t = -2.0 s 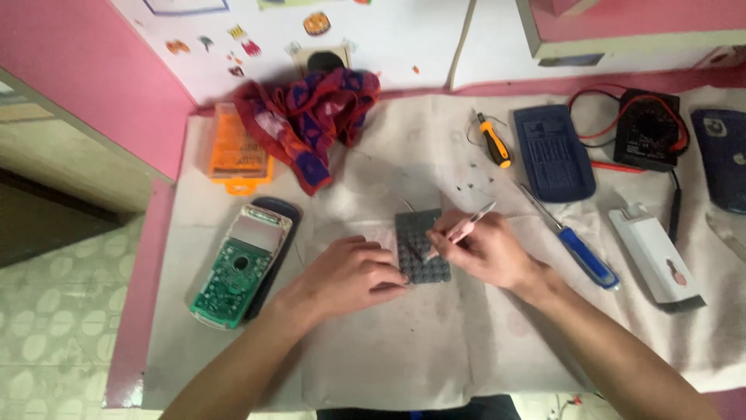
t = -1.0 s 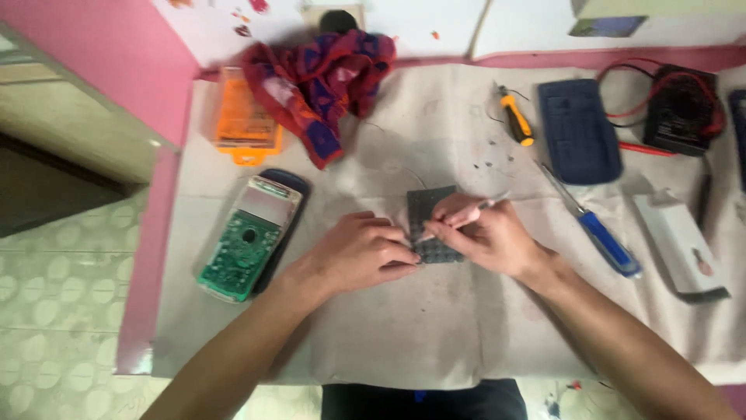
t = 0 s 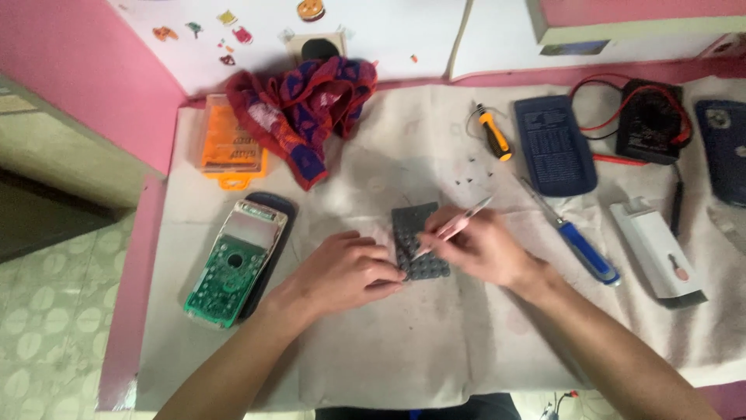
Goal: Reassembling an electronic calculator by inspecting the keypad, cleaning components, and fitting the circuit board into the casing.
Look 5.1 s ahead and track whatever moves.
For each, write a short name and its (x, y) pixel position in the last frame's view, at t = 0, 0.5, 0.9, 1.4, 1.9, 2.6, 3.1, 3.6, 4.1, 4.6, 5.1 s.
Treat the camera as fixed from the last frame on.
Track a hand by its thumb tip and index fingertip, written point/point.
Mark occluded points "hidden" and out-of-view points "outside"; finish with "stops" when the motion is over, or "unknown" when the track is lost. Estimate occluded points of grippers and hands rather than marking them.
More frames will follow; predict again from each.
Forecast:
pink cleaning pen: (453, 228) (472, 216) (485, 211) (489, 210) (494, 206) (474, 221) (477, 219) (484, 215) (471, 216) (466, 221) (480, 220)
right hand: (424, 237)/(428, 236) (439, 225)/(445, 229) (448, 221)/(455, 227) (455, 214)/(463, 222) (458, 211)/(467, 219) (442, 232)/(458, 236) (449, 225)/(459, 232) (454, 222)/(472, 230) (435, 226)/(442, 231) (430, 229)/(437, 231) (446, 225)/(456, 230)

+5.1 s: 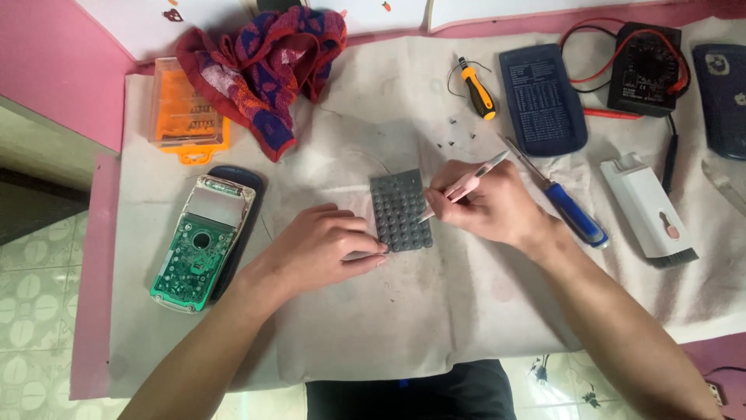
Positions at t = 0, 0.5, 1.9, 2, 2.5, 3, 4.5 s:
dark grey rubber keypad membrane: (401, 211) (400, 210) (398, 211) (399, 210) (401, 211) (390, 217) (375, 228)
pink cleaning pen: (464, 187) (471, 186) (452, 195) (443, 200) (482, 165) (455, 179) (434, 216)
left hand: (381, 249)/(371, 257) (383, 250)/(375, 255) (377, 253)/(375, 255) (376, 251)/(370, 257) (390, 247)/(387, 237) (373, 257)/(368, 248) (366, 261)/(358, 253)
right hand: (428, 194)/(438, 199) (429, 200)/(442, 205) (408, 214)/(418, 215) (408, 221)/(421, 218) (447, 180)/(456, 181) (421, 189)/(424, 192) (402, 232)/(414, 233)

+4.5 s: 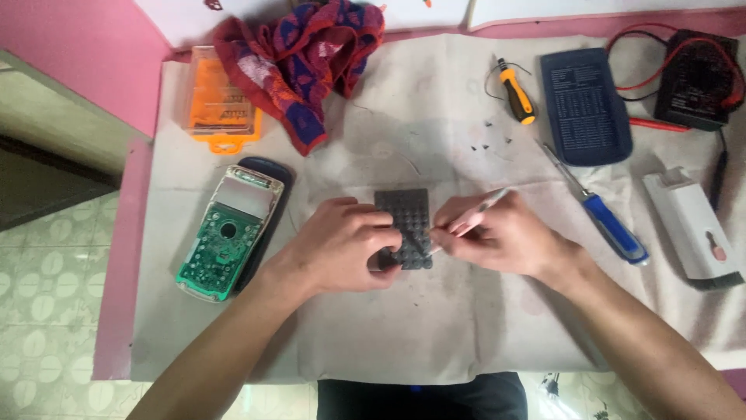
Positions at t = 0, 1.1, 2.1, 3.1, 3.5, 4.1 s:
left hand: (392, 261)/(384, 253) (405, 261)/(389, 250) (392, 278)/(379, 269) (396, 284)/(374, 273) (400, 285)/(376, 273) (380, 269)/(360, 263)

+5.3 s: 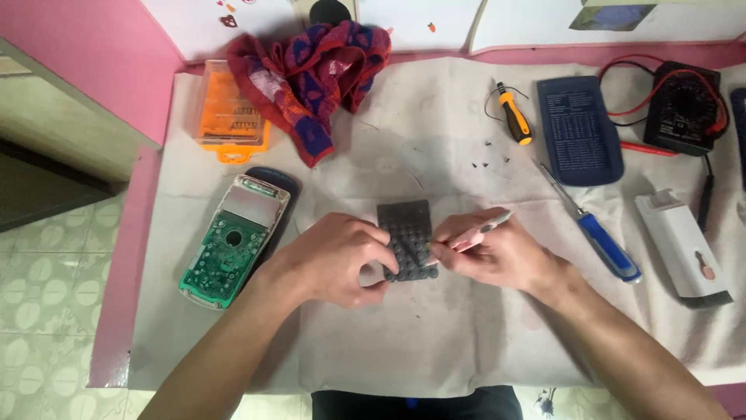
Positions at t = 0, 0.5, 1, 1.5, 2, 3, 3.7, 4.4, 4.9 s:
left hand: (384, 281)/(381, 276) (384, 280)/(381, 274) (385, 279)/(378, 275) (383, 279)/(379, 276) (382, 277)/(389, 273) (381, 276)/(393, 273) (375, 272)/(383, 271) stops
right hand: (430, 246)/(449, 254) (428, 246)/(445, 253) (441, 241)/(450, 251) (439, 243)/(446, 252) (432, 246)/(441, 254) (420, 247)/(432, 255) (415, 252)/(430, 259) (411, 252)/(420, 257) (412, 251)/(421, 256)

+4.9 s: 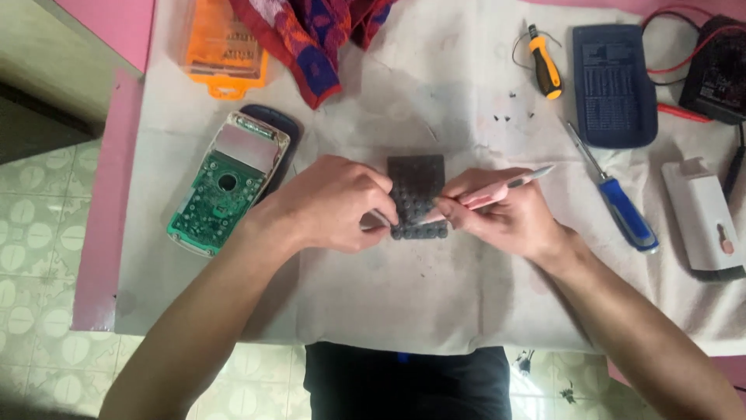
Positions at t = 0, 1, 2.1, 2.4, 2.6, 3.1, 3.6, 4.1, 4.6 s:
pink cleaning pen: (484, 195) (468, 201) (478, 198) (487, 194) (488, 194) (488, 194) (484, 196) (511, 182) (505, 185)
left hand: (381, 224)/(387, 228) (371, 223)/(387, 230) (365, 221)/(387, 227) (365, 222)/(386, 229) (364, 222)/(383, 231) (367, 221)/(376, 233) (368, 222)/(364, 235) (368, 223)/(367, 235) (370, 224)/(371, 236)
right hand: (426, 207)/(436, 212) (414, 215)/(426, 219) (424, 207)/(434, 215) (426, 206)/(438, 215) (417, 207)/(427, 215) (432, 203)/(447, 215) (433, 198)/(445, 210) (451, 195)/(463, 205) (451, 195)/(460, 206)

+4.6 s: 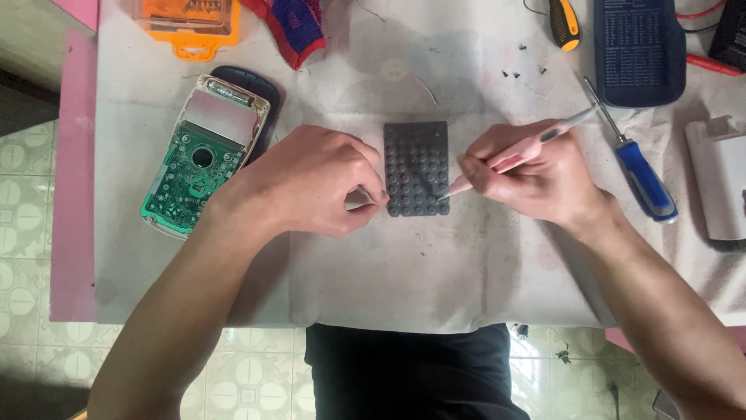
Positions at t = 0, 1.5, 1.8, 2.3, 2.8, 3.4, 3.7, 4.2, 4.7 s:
pink cleaning pen: (518, 152) (514, 162) (514, 166) (497, 171) (495, 173) (511, 169) (495, 173) (479, 175) (463, 174)
left hand: (366, 199)/(367, 212) (374, 201)/(378, 206) (375, 197)/(372, 209) (377, 202)/(380, 204) (376, 201)/(381, 206) (373, 203)/(370, 211) (374, 202)/(375, 207) stops
right hand: (455, 165)/(466, 176) (461, 174)/(474, 196) (461, 180)/(472, 199) (442, 183)/(454, 200) (441, 186)/(470, 203) (444, 179)/(458, 193) (434, 181)/(449, 197) (424, 188)/(453, 195) (412, 187)/(435, 199)

